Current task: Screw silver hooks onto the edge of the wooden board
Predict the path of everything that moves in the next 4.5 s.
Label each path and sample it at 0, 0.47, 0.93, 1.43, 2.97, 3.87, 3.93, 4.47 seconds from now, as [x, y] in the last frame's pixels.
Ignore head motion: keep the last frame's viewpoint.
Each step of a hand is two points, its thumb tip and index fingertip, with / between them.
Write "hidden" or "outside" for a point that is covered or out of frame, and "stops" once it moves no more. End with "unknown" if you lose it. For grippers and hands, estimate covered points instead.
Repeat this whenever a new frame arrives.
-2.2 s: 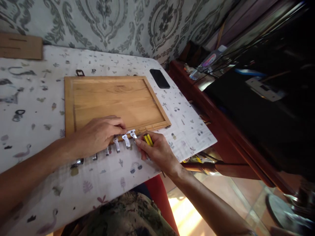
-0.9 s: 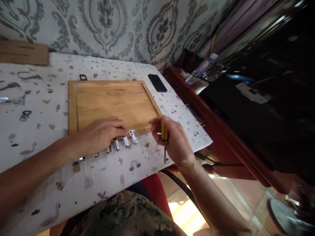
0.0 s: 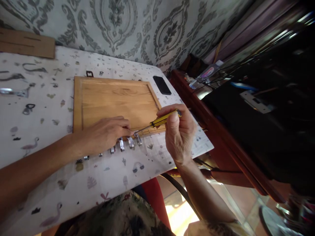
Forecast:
yellow-handled screwdriver: [158, 122] [159, 120] [162, 123] [160, 122] [178, 123] [157, 111] stops
left hand: [125, 135]/[129, 143] [129, 135]/[131, 141] [127, 133]/[132, 140] [126, 134]/[131, 140] [69, 159]/[104, 154] [38, 67]/[30, 58] unknown
right hand: [172, 110]/[160, 116] [148, 112]/[155, 122] [164, 111]/[163, 122] [150, 112]/[160, 126] [179, 92]/[171, 113] [151, 88]/[154, 102] stops

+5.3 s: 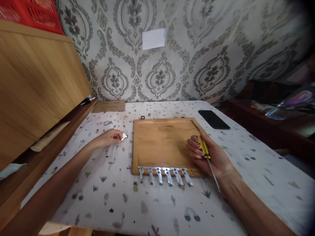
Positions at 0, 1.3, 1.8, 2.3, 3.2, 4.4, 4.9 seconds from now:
silver hook: [122, 137] [115, 128] [116, 131] [107, 130] [110, 132] [113, 133] [120, 137]
left hand: [123, 142]/[121, 141] [114, 132]/[112, 134] [115, 136]/[114, 138] [104, 131]/[104, 131] [109, 135]/[108, 137] [110, 135]/[108, 140] [118, 138]/[118, 141]

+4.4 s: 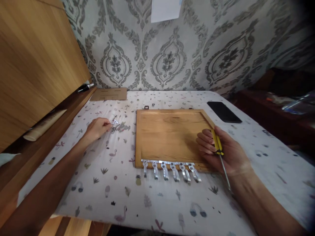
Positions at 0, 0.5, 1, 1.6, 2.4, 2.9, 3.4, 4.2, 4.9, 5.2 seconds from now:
yellow-handled screwdriver: [219, 151] [220, 151] [220, 151] [221, 149] [228, 151] [230, 150] [231, 150] [233, 151] [234, 154] [237, 155]
silver hook: [114, 123] [121, 128] [125, 128] [125, 126] [125, 130] [119, 127] [112, 126] [121, 130] [127, 139] [130, 143]
left hand: [111, 125]/[108, 130] [120, 129]/[119, 132] [122, 131]/[119, 136] [123, 130]/[120, 134] [126, 136]/[122, 138] [120, 129]/[114, 136] [111, 128]/[110, 131] [121, 133]/[118, 135] unknown
right hand: [209, 126]/[217, 139] [210, 128]/[217, 139] [212, 127]/[217, 139] [212, 126]/[219, 138] [217, 125]/[227, 136] [220, 125]/[231, 135] [221, 125]/[231, 136] [223, 122]/[230, 137] [228, 123]/[233, 139] [230, 125]/[232, 140]

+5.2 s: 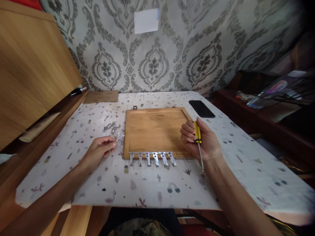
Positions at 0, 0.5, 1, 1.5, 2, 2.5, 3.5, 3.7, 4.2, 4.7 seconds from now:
yellow-handled screwdriver: [198, 140] [116, 125] [115, 128] [127, 131] [135, 144] [138, 149] [135, 156] [136, 155] [138, 153] [139, 156]
silver hook: [119, 138] [101, 135] [97, 136] [99, 147] [106, 151] [109, 159] [111, 166] stops
silver hook: [109, 126] [109, 126] [109, 128] [114, 134] [120, 141] [121, 147] [122, 156] [122, 156] [125, 154] [124, 155]
left hand: [120, 143]/[116, 145] [103, 138]/[100, 141] [97, 141]/[95, 144] [96, 151]/[95, 153] [101, 160]/[99, 164] [102, 165]/[100, 169] [104, 168]/[103, 174] stops
right hand: [192, 117]/[196, 129] [104, 133]/[115, 132] [105, 134]/[110, 133] [115, 133]/[121, 137] [121, 145]/[130, 150] [121, 151]/[133, 156] [120, 159]/[131, 162] [121, 159]/[131, 162] [128, 156]/[135, 161] [131, 157]/[133, 163]

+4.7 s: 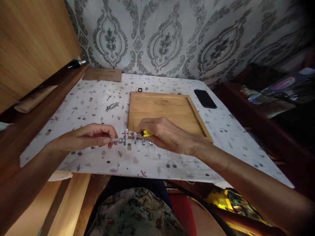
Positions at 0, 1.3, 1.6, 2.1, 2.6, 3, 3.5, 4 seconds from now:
yellow-handled screwdriver: [147, 134] [148, 135] [161, 132] [124, 108] [119, 110] [179, 108] [229, 136] [220, 140]
silver hook: [119, 140] [121, 134] [117, 119] [103, 106] [106, 110] [165, 99] [210, 121] [204, 132]
silver hook: [131, 133] [133, 133] [145, 129] hidden hidden hidden [112, 111] [112, 111]
left hand: [114, 140]/[111, 146] [116, 137]/[112, 141] [116, 122]/[112, 123] [103, 104]/[100, 109] [107, 107]/[106, 112] [162, 107]/[155, 107] [202, 129]/[195, 132] [175, 129]/[176, 135]
right hand: [139, 134]/[141, 140] [142, 135]/[145, 140] [149, 135]/[156, 139] [112, 114]/[116, 113] [106, 112]/[108, 114] [151, 96]/[161, 108] [209, 124]/[205, 129] [200, 133]/[200, 140]

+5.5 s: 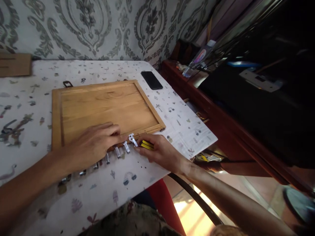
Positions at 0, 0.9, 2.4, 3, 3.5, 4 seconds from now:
left hand: [116, 138]/[126, 144] [117, 137]/[123, 145] [113, 138]/[132, 139] [117, 138]/[128, 143] [118, 135]/[127, 143] [111, 132]/[123, 136]

